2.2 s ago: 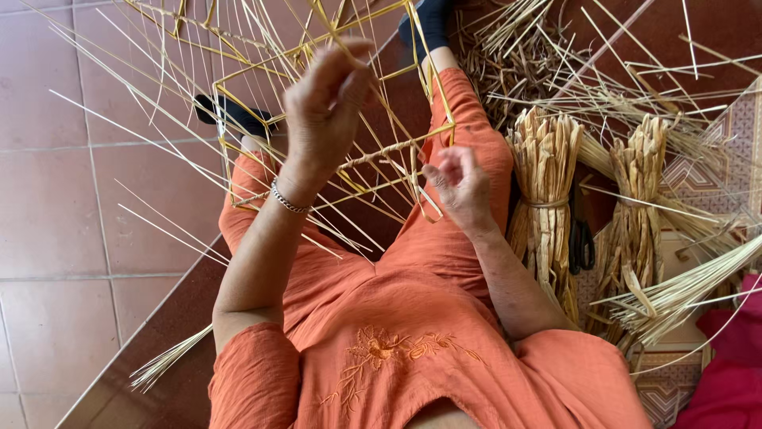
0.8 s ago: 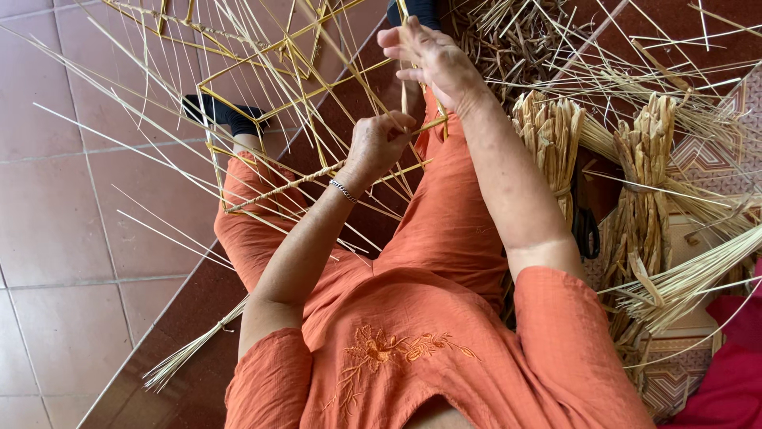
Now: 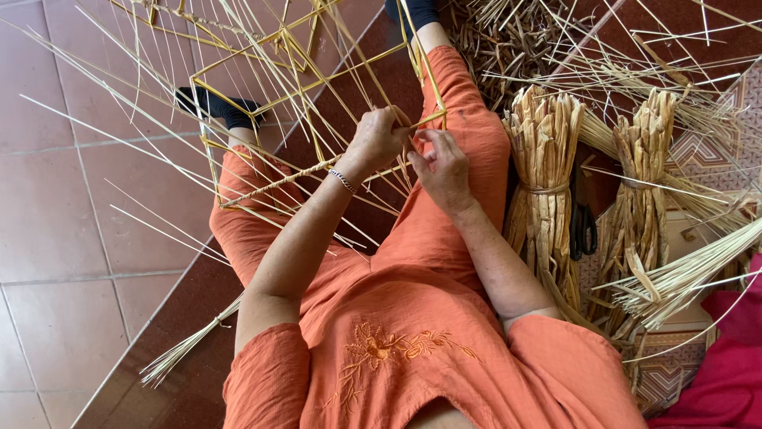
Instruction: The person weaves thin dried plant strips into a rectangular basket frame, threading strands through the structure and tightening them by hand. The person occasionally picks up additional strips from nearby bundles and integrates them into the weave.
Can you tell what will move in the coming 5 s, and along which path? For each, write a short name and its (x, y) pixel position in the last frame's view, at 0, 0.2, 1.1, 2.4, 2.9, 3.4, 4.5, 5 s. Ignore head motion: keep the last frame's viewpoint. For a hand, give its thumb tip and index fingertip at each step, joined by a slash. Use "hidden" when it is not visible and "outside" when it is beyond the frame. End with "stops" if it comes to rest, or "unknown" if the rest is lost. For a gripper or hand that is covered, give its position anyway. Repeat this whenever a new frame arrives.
yellow wire basket frame with reed spokes: (316, 95) (317, 94) (316, 88) (318, 89) (333, 90) (328, 87) (316, 87) (330, 89)
thin dried weaving strip: (408, 149) (408, 150) (414, 90) (492, 90) (441, 138) (445, 154) (445, 148) (454, 146)
left hand: (410, 128)/(408, 130) (406, 129)/(407, 124) (417, 124)/(414, 121) (418, 128)/(419, 131) (425, 131)/(423, 115) (422, 128)/(419, 110) (418, 129)/(418, 118) (398, 125)/(380, 87)
right hand: (412, 152)/(416, 145) (410, 151)/(409, 154) (408, 62)/(415, 47) (403, 59)/(419, 48) (447, 152)/(450, 163) (513, 25)/(507, 34) outside (491, 75)/(492, 62)

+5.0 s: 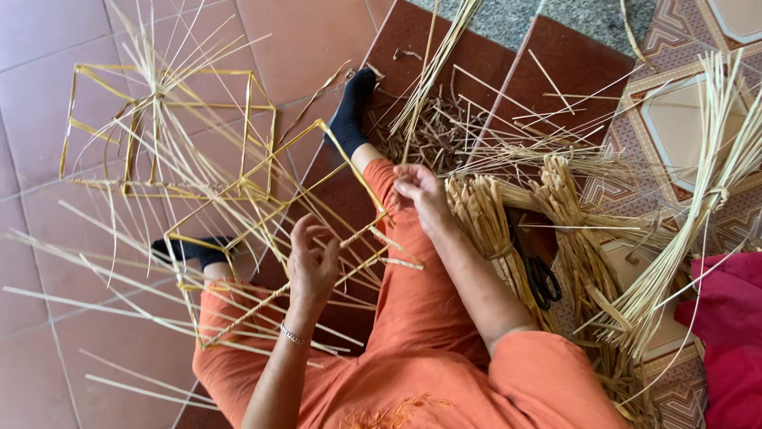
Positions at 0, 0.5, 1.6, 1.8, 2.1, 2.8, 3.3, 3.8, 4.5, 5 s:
yellow wire basket frame with reed spokes: (276, 229) (270, 252) (266, 231) (266, 229) (266, 232) (266, 232) (267, 229) (263, 226) (265, 221) (258, 224)
thin dried weaving strip: (387, 242) (368, 257) (374, 200) (362, 179) (346, 172) (354, 221) (358, 227) (369, 230) (349, 179) (360, 222)
left hand: (337, 240)/(316, 216) (312, 208)/(313, 192) (348, 219)/(346, 221) (353, 222)/(349, 224) (357, 225)/(355, 218) (361, 226)/(361, 223) (360, 225)/(361, 224) (348, 224)/(349, 224) (364, 225)/(355, 215) (358, 230)/(353, 219)
right hand: (398, 182)/(396, 173) (381, 269)/(373, 260) (388, 194)/(383, 207) (372, 169)/(361, 182) (361, 152)/(342, 180) (369, 237)/(372, 234) (369, 238)/(373, 233) (379, 230)/(381, 238) (340, 171)/(347, 168) (371, 222)/(376, 218)

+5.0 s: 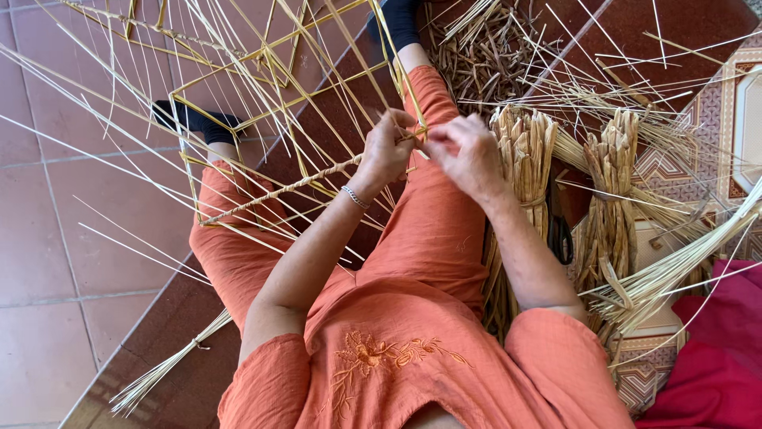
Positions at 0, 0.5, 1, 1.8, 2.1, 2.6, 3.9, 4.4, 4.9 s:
yellow wire basket frame with reed spokes: (298, 105) (299, 108) (299, 110) (297, 111) (296, 113) (308, 115) (322, 117) (322, 113) (329, 117)
thin dried weaving strip: (414, 137) (437, 136) (455, 99) (412, 113) (525, 116) (424, 147) (439, 123) (447, 155) (497, 167)
left hand: (406, 145)/(404, 131) (416, 140)/(401, 122) (415, 141)/(409, 142) (419, 143)/(406, 124) (418, 140)/(410, 143) (425, 143)/(423, 151) (438, 139)/(433, 140) (433, 146)/(429, 145) (433, 139)/(432, 144)
right hand: (427, 141)/(434, 138) (439, 138)/(441, 130) (402, 86)/(406, 78) (424, 100)/(423, 102) (390, 97)/(390, 94) (419, 166)/(435, 157) (434, 137)/(423, 126) (441, 165)/(448, 168) (594, 200)/(590, 225)

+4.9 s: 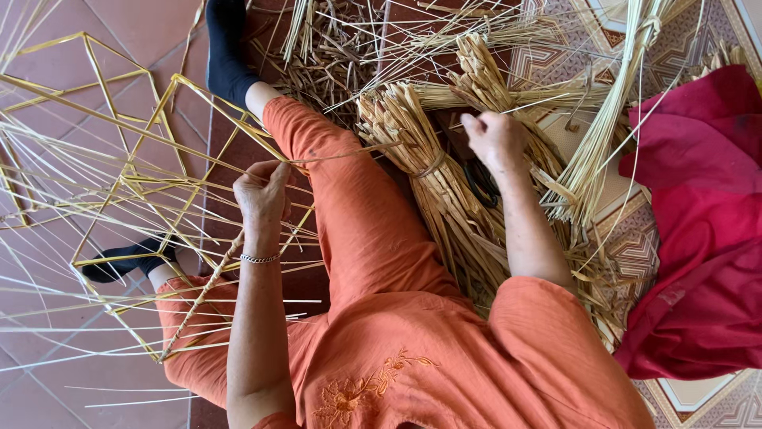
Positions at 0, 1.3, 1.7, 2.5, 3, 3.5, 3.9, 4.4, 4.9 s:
thin dried weaving strip: (345, 154) (340, 149) (348, 148) (339, 146) (329, 146) stops
large bundle of dried flat strips: (429, 169) (429, 169) (429, 169) (429, 169) (429, 169) (429, 169) (421, 170) (411, 179) (405, 174)
smaller bundle of dried flat strips: (506, 107) (506, 107) (480, 120) (470, 145) stops
loose bunch of thin reed offcuts: (464, 36) (464, 36) (464, 36) (468, 43) (477, 7) (474, 27) stops
long tan dried strip: hidden hidden hidden hidden hidden hidden hidden (367, 145) (295, 123)
left hand: (285, 163)/(289, 167) (284, 166)/(284, 166) (285, 170)/(284, 169) (287, 168)/(284, 168) (279, 172)/(278, 170) (272, 184)/(226, 162) (317, 201)/(313, 192) (380, 158)/(370, 161) (215, 77)/(220, 88)
right hand: (467, 114)/(480, 136) (618, 75)/(613, 83) (486, 108)/(490, 112) (445, 82)/(456, 19) (456, 6)/(464, 19) (422, 164)/(441, 154) (421, 178)/(431, 147) (415, 189)/(427, 156) (412, 187)/(423, 157)

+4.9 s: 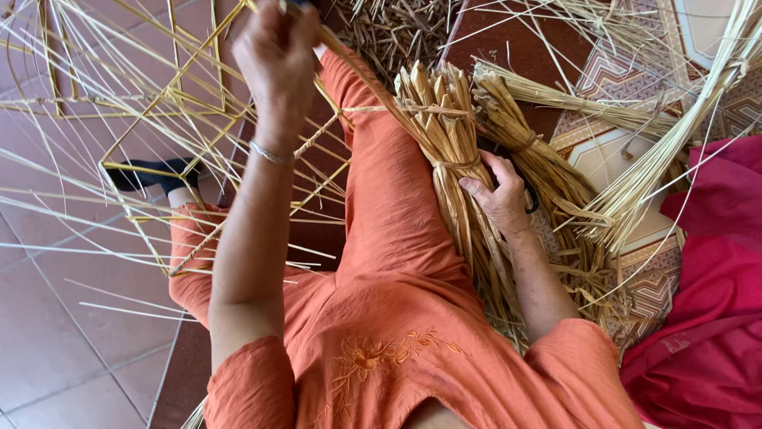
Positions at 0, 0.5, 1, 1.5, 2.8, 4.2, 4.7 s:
large bundle of dried flat strips: (458, 164) (479, 157) (471, 168) (465, 181) (472, 190) (461, 201) (461, 201)
wide dried plant strip: hidden hidden hidden hidden hidden (497, 182) (579, 137)
long tan dried strip: (369, 81) (519, 72) stops
left hand: (301, 8)/(302, 22) (389, 137)/(389, 132) (443, 181)/(435, 174) (444, 166)/(447, 162) (438, 167)/(441, 152) (434, 167)/(437, 162) (454, 171)/(436, 159)
right hand: (460, 180)/(478, 152) (498, 159)/(488, 149) (485, 157)/(483, 151) (465, 148)/(464, 146) (445, 205)/(491, 145) (500, 174)/(502, 163) (600, 135)/(583, 149)

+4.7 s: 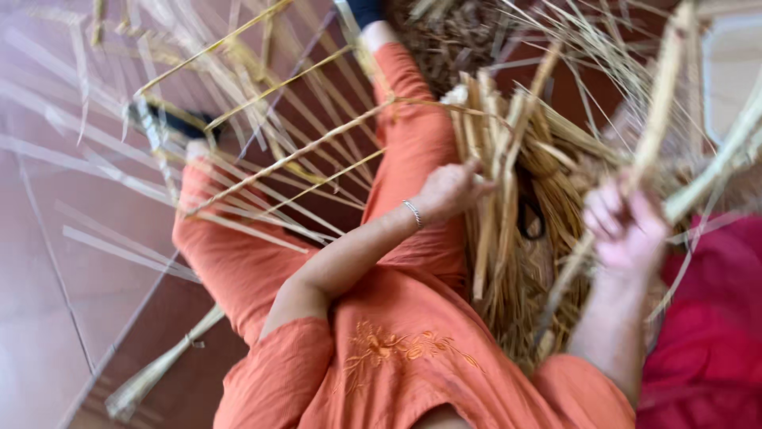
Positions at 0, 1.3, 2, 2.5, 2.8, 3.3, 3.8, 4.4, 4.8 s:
yellow wire basket frame with reed spokes: (262, 107) (306, 132) (248, 159) (292, 137) (288, 142) (308, 125) (312, 134) (301, 136) (299, 132)
wide dried plant strip: (625, 185) (289, 173) (328, 143) (307, 197) (297, 207) (274, 216) (275, 214) (264, 211) (258, 220)
left hand: (491, 185)/(476, 170) (260, 166)/(254, 165) (257, 203)/(263, 199) (227, 240)/(213, 245) (213, 236)/(214, 242) (267, 227)/(255, 215) (268, 225)/(260, 219) (268, 217)/(258, 216) (263, 222)/(254, 224)
right hand: (643, 188)/(626, 195) (242, 214)/(255, 209) (239, 217)/(252, 209) (273, 212)/(280, 204) (273, 224)/(278, 216) (277, 210)/(289, 206) (267, 209)/(269, 207) (258, 205)/(244, 186) (260, 216)/(273, 199)

